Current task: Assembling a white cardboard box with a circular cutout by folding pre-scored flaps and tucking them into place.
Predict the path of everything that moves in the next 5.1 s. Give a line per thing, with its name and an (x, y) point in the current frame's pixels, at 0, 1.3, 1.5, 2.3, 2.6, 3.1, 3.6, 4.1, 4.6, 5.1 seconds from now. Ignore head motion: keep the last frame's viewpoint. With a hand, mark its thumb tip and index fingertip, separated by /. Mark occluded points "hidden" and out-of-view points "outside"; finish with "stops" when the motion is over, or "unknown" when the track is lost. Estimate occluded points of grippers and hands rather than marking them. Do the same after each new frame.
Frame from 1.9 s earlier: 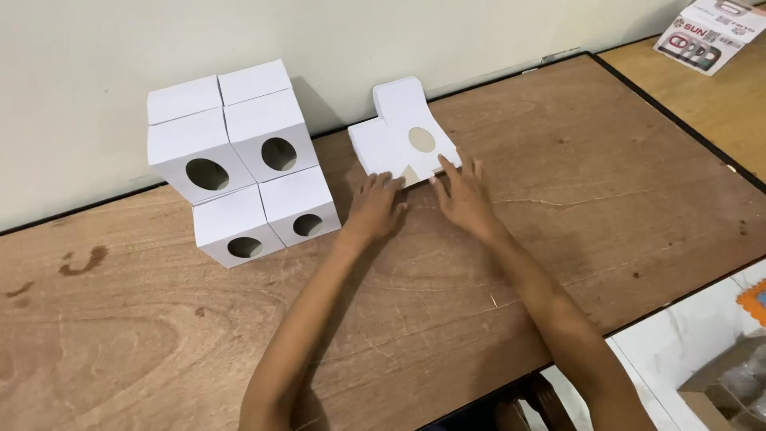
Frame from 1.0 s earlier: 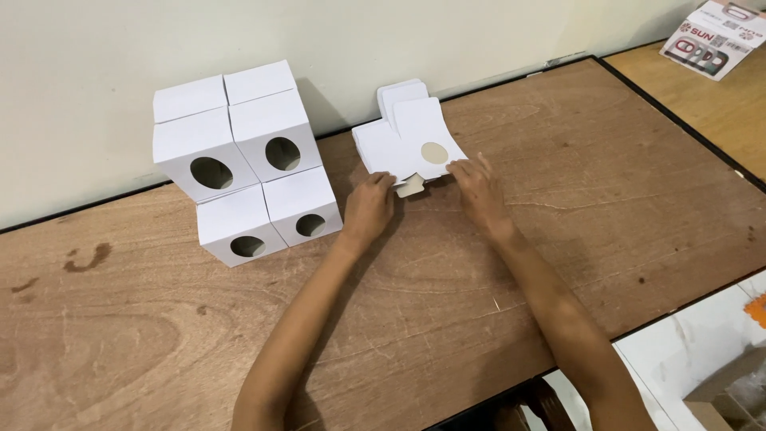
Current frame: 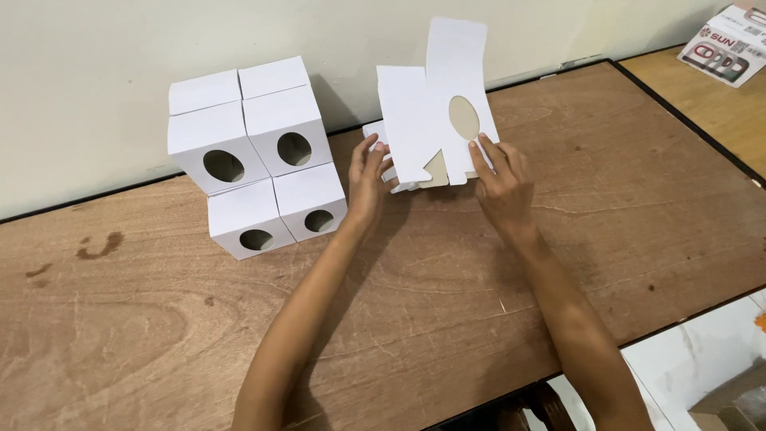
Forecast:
white cardboard box with circular cutout: (438, 117) (313, 163) (314, 163) (337, 183) (334, 196) (310, 162) (304, 173) (322, 181) (320, 159) (300, 108)
left hand: (380, 145)/(375, 137) (291, 243)/(296, 178) (298, 238)/(293, 177) (322, 260)/(271, 151) (318, 267)/(227, 121) (273, 222)/(254, 161) (175, 166)/(233, 176) (186, 170)/(233, 189) (187, 173)/(238, 191) (184, 177)/(242, 193)
right hand: (490, 160)/(469, 145) (292, 257)/(294, 156) (306, 284)/(307, 159) (328, 278)/(302, 147) (333, 283)/(297, 162) (324, 175)/(355, 140) (329, 128)/(336, 151) (412, 107)/(398, 133) (420, 105)/(404, 138) (425, 106)/(404, 146)

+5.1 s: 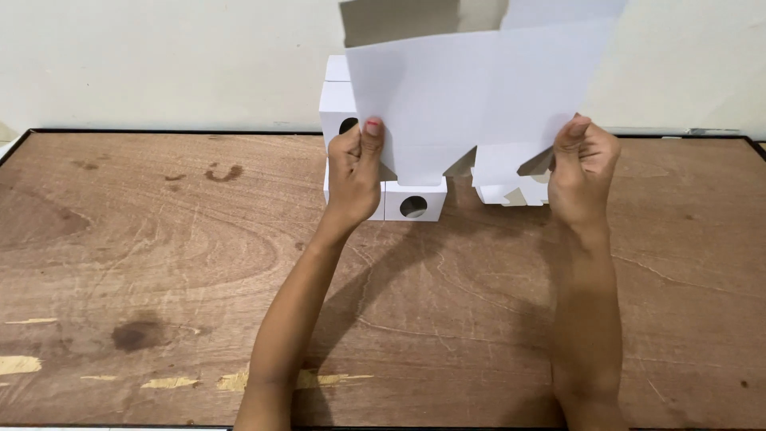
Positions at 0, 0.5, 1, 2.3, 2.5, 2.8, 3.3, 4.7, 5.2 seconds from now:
white cardboard box with circular cutout: (476, 93) (464, 94) (486, 92) (540, 94) (552, 109) (573, 138) (478, 104) (508, 90) (496, 101)
left hand: (364, 125)/(392, 154) (345, 124)/(383, 153) (423, 133)/(379, 76) (465, 183)/(457, 107) (447, 166)/(453, 112) (482, 204)/(426, 196) (423, 170)/(365, 110) (450, 171)/(403, 196) (447, 157)/(444, 156)
right hand: (592, 121)/(549, 153) (562, 123)/(528, 150) (586, 125)/(573, 169) (539, 146)/(634, 70) (598, 122)/(647, 78) (571, 146)/(581, 107) (492, 179)/(484, 166) (543, 156)/(517, 173) (505, 142)/(507, 196)

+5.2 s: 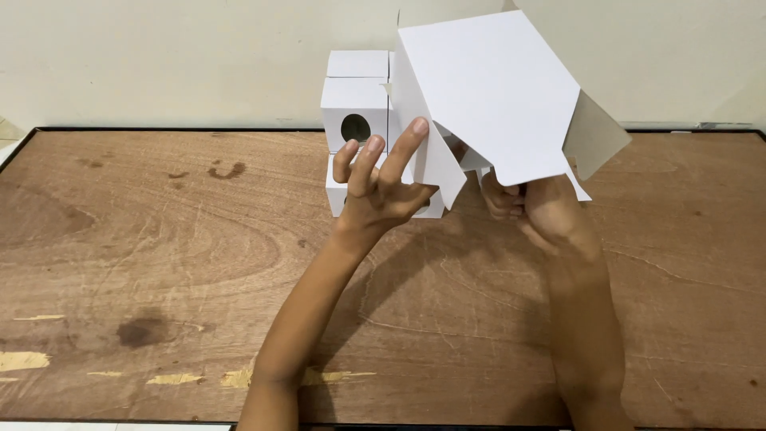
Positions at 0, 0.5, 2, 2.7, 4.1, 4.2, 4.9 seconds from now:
white cardboard box with circular cutout: (497, 98) (492, 126) (498, 137) (472, 105) (471, 105) (485, 113) (464, 102)
left hand: (447, 155)/(444, 155) (462, 164)/(461, 176) (488, 208)/(432, 103) (473, 161)/(457, 138) (482, 190)/(447, 170) (481, 212)/(457, 184) (479, 201)/(442, 169)
right hand: (506, 140)/(509, 195) (464, 172)/(475, 167) (512, 157)/(518, 156) (527, 150)/(536, 144) (464, 185)/(470, 187) (459, 193)/(470, 195) (465, 188)/(472, 187)

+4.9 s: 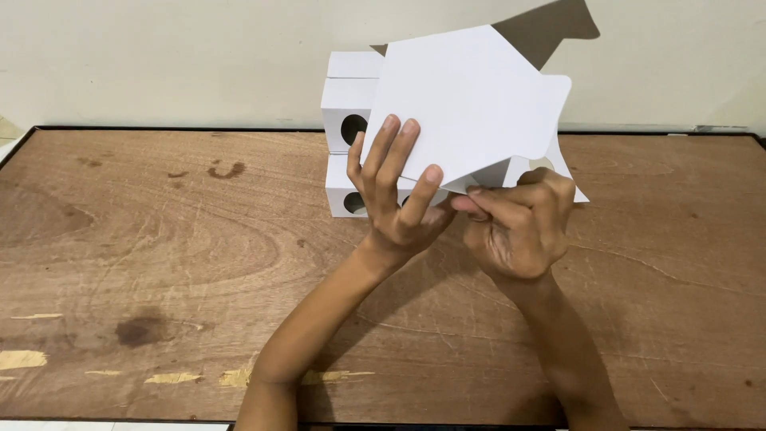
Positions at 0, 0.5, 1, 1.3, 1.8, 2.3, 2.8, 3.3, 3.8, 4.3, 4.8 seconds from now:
white cardboard box with circular cutout: (464, 105) (446, 98) (493, 138) (494, 152) (475, 145) (485, 149) (482, 146) (486, 148) (471, 135) (461, 131) (459, 128)
left hand: (479, 203)/(443, 172) (472, 185)/(419, 154) (460, 201)/(416, 117) (464, 208)/(467, 135) (434, 165)/(471, 143) (434, 160)/(476, 154) (431, 158)/(476, 153) (435, 160)/(482, 156) (417, 155)/(455, 134) (445, 160)/(443, 131) (431, 152)/(441, 132)
right hand: (465, 191)/(472, 189) (458, 182)/(465, 185) (562, 131)/(616, 95) (560, 131)/(572, 109) (513, 143)/(562, 85) (531, 128)/(519, 118) (539, 129)/(535, 152) (534, 119)/(532, 128) (525, 143)/(515, 143) (521, 155)/(504, 150) (514, 155)/(502, 143)

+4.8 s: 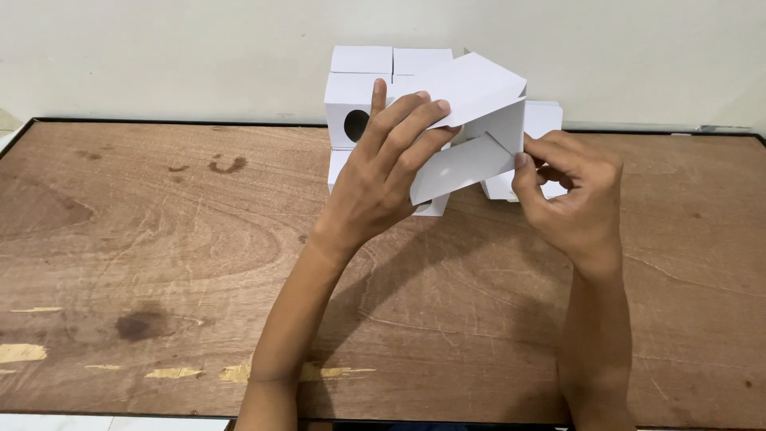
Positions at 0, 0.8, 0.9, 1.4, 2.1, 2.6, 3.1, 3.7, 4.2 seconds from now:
white cardboard box with circular cutout: (467, 123) (511, 150) (517, 136) (476, 113) (464, 130) (463, 130) (454, 125) (453, 121) (462, 129)
left hand: (439, 148)/(449, 127) (479, 180)/(411, 127) (478, 173)/(431, 140) (423, 134)/(445, 126) (454, 160)/(446, 185) (455, 154)/(469, 158) (451, 151)/(459, 158) (456, 163)/(470, 140) (443, 156)/(464, 130)
right hand: (522, 151)/(510, 138) (572, 125)/(578, 139) (594, 119)/(599, 165) (542, 186)/(513, 156) (498, 195)/(527, 145) (502, 167)/(521, 155) (482, 170)/(502, 151) (478, 173)/(498, 146) (503, 169)/(506, 129)

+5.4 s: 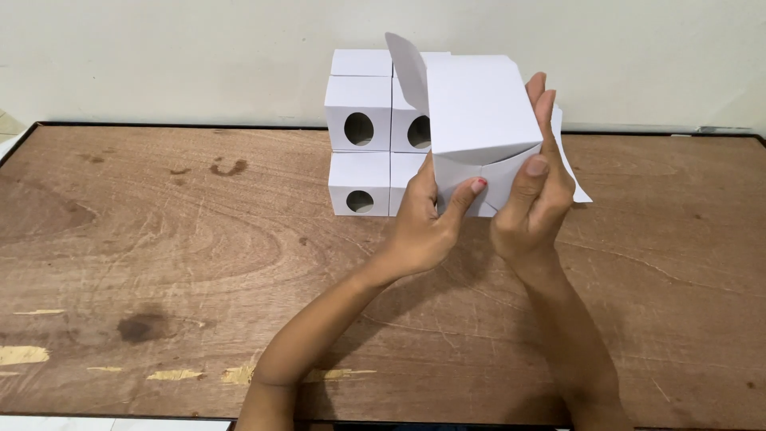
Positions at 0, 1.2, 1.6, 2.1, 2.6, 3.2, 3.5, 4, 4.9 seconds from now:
white cardboard box with circular cutout: (479, 132) (457, 117) (434, 101) (426, 96) (448, 100) (486, 147) (470, 146) (462, 136) (466, 145)
left hand: (481, 179)/(478, 149) (469, 171)/(472, 166) (448, 161)/(449, 150) (435, 168)/(434, 146) (449, 185)/(452, 168) (460, 245)/(417, 133) (456, 226)/(413, 92) (455, 221)/(403, 77) (469, 229)/(432, 88)
right hand: (538, 160)/(554, 95) (520, 156)/(520, 97) (488, 170)/(504, 102) (474, 172)/(492, 114) (559, 199)/(532, 89) (503, 237)/(576, 94) (502, 212)/(622, 108) (489, 191)/(494, 169) (477, 198)/(490, 211)

